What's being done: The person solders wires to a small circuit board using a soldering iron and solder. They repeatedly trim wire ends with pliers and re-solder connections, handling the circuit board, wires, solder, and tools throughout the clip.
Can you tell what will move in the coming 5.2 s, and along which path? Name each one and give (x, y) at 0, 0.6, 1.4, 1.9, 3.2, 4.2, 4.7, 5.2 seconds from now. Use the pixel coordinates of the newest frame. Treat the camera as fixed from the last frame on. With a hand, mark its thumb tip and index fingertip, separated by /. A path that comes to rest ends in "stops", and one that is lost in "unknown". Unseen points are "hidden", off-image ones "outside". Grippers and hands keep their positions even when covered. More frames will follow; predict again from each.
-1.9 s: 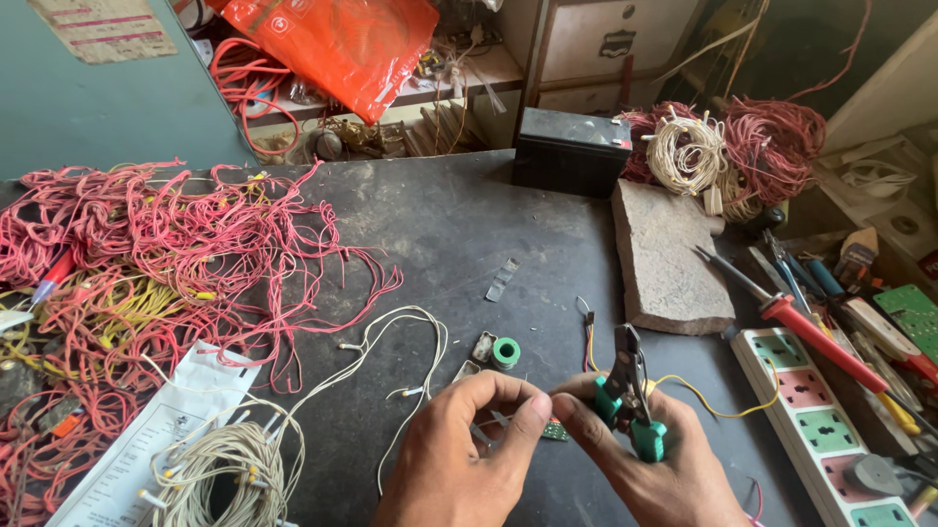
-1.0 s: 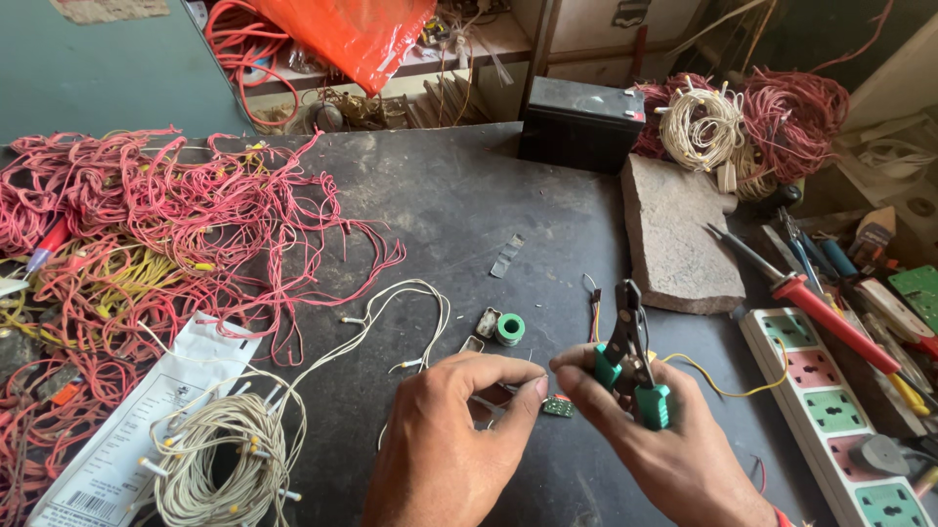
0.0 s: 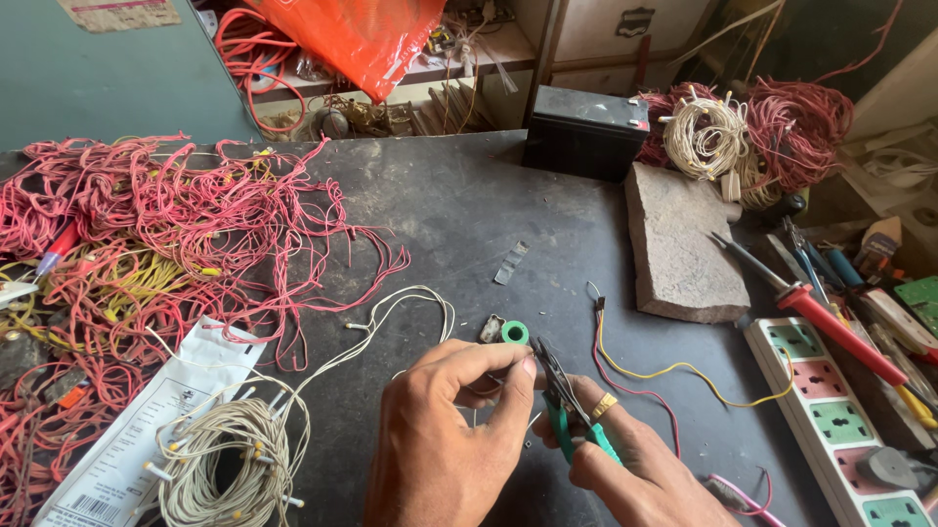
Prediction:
green-handled wire cutters: (569, 407) (573, 408) (574, 417) (570, 417) (645, 365) (578, 447) (637, 365) (627, 384)
short white wire: (533, 354) (530, 363) (525, 367) (524, 372) (544, 372) (522, 439) (552, 401) (541, 383)
left hand: (530, 360)/(531, 348) (527, 368)/(520, 350) (524, 374)/(514, 364) (527, 375)/(511, 380) (543, 377)/(537, 376) (556, 438)/(530, 416) (548, 408)/(540, 405) (534, 392)/(529, 377)
right hand: (581, 451)/(550, 388) (590, 449)/(584, 380) (583, 454)/(576, 397) (578, 456)/(568, 397) (594, 388)/(583, 363) (570, 464)/(563, 416) (602, 381)/(604, 359) (574, 407)/(565, 374)

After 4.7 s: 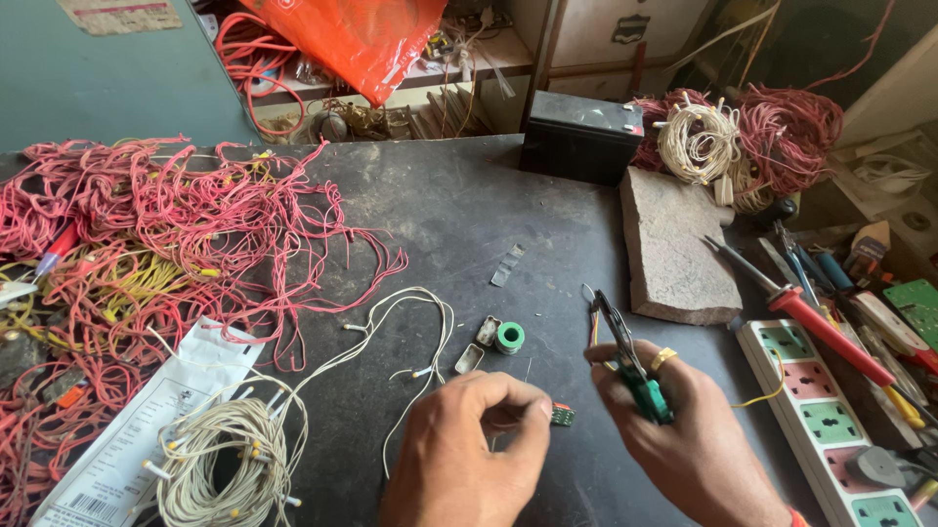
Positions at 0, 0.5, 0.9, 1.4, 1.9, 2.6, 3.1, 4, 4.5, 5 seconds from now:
green-handled wire cutters: (632, 366) (623, 384) (614, 399) (614, 375) (626, 367) (622, 369) (620, 373) (572, 292) (513, 259) (513, 259)
short white wire: (548, 401) (537, 383) (549, 393) (546, 392) (541, 381) (547, 385) (549, 387) (539, 379) (526, 382) (529, 388)
left hand: (544, 408)/(537, 405) (531, 392)/(526, 377) (538, 406)/(538, 392) (537, 410)/(532, 394) (529, 396)/(526, 381) (537, 399)/(532, 388) (542, 404)/(536, 395) (542, 390)/(527, 375) (518, 388)/(511, 368) (520, 395)/(513, 372)
right hand: (597, 382)/(600, 360) (570, 408)/(561, 375) (571, 416)/(566, 395) (558, 388)/(579, 434) (587, 373)/(568, 391) (566, 377)/(557, 389) (563, 387)/(559, 389) (540, 300)/(572, 269) (520, 254)/(539, 217) (561, 427)/(544, 376)

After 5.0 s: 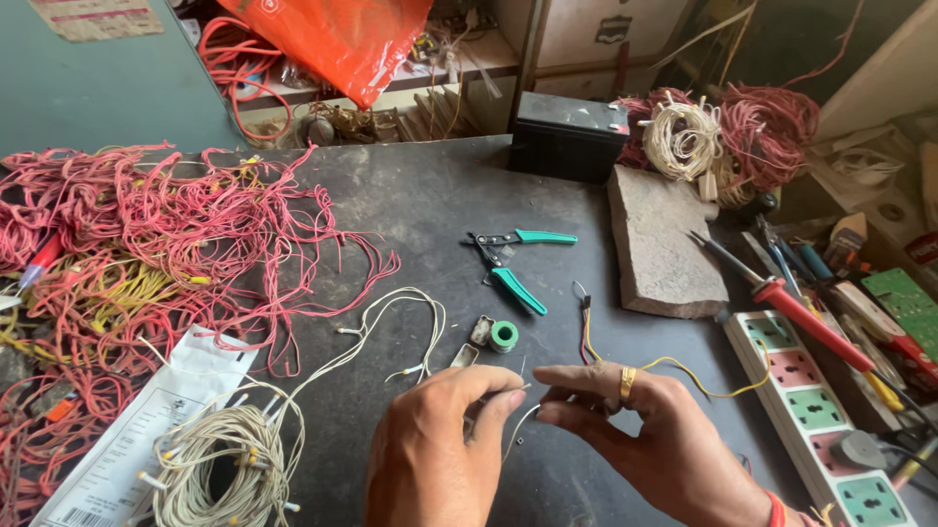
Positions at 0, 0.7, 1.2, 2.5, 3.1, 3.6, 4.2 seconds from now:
short white wire: (525, 386) (529, 406) (526, 404) (536, 394) (547, 396) (533, 385) (532, 409)
left hand: (516, 393)/(508, 370) (516, 412)/(515, 401) (514, 410)/(513, 396) (522, 404)/(523, 390) (535, 404)/(534, 389) (519, 398)/(521, 383) (521, 418)/(520, 393)
right hand: (556, 424)/(539, 373) (537, 423)/(529, 410) (565, 415)/(548, 386) (560, 420)/(546, 394) (565, 393)/(561, 409) (572, 407)/(562, 367) (555, 431)/(549, 415)

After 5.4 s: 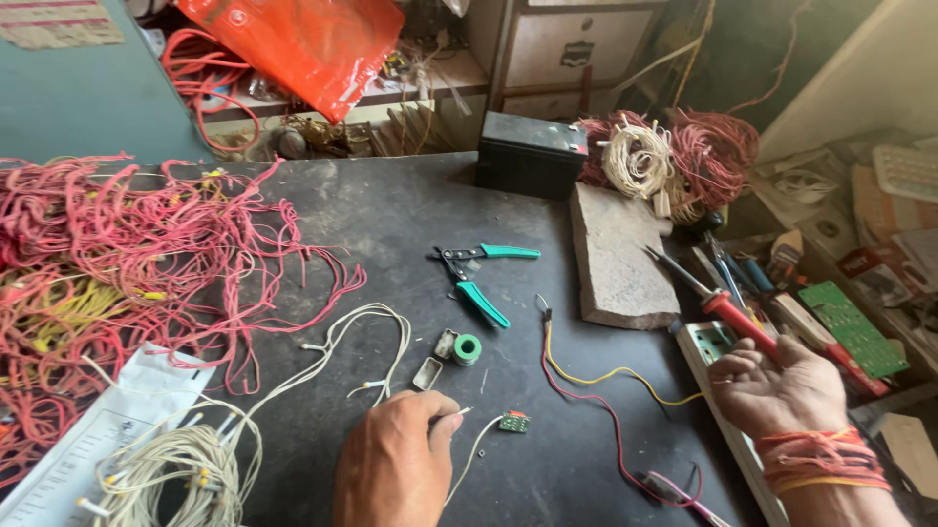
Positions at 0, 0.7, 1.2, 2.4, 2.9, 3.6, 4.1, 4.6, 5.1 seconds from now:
red-handled soldering iron: (727, 310) (747, 298) (643, 398) (617, 401) stops
short white wire: (463, 411) (474, 409) (475, 402) (480, 395) stops
left hand: (458, 415)/(452, 400) (464, 418)/(458, 412) (466, 407)/(457, 405) (472, 400)/(465, 402) stops
right hand: (786, 328)/(748, 320) (797, 326)/(767, 320) (690, 372)/(672, 393) (654, 379)/(645, 408) (651, 381)/(641, 408) (652, 381)/(648, 413) (650, 382)/(651, 414) (652, 381)/(643, 410) (652, 381)/(644, 408)

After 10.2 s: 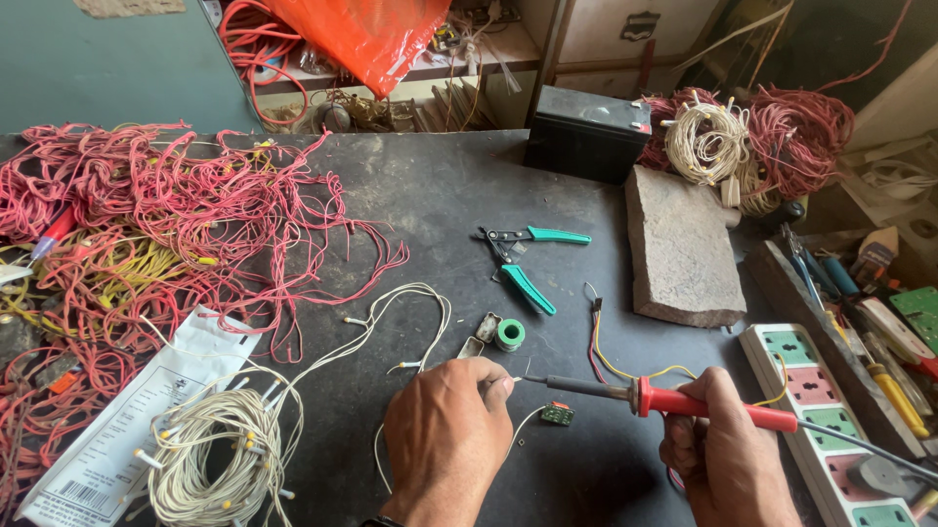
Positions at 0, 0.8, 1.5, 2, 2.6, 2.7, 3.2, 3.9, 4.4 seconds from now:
green-handled wire cutters: (516, 256) (516, 256) (516, 256) (516, 256) (516, 256) (506, 258) (632, 351) (553, 410) (550, 411)
red-handled soldering iron: (655, 398) (864, 295) (810, 291) stops
short white wire: (516, 379) (506, 377) (520, 380) (529, 378) (513, 377) (513, 376) (508, 354) (522, 358) (526, 363)
left hand: (507, 384)/(499, 384) (500, 383)/(493, 375) (515, 380)/(502, 375) (523, 382)/(511, 373) (504, 382)/(500, 378) (504, 383)/(498, 378) (500, 360)/(497, 349) (517, 363)/(514, 369) (525, 367)/(519, 368)
right hand: (694, 380)/(685, 409) outside/(890, 315) (873, 306)/(832, 309) (575, 394)/(563, 363) (508, 307)/(532, 227) (514, 302)/(532, 229) (662, 323)/(603, 327) (569, 472)/(550, 414) (580, 483)/(560, 427)

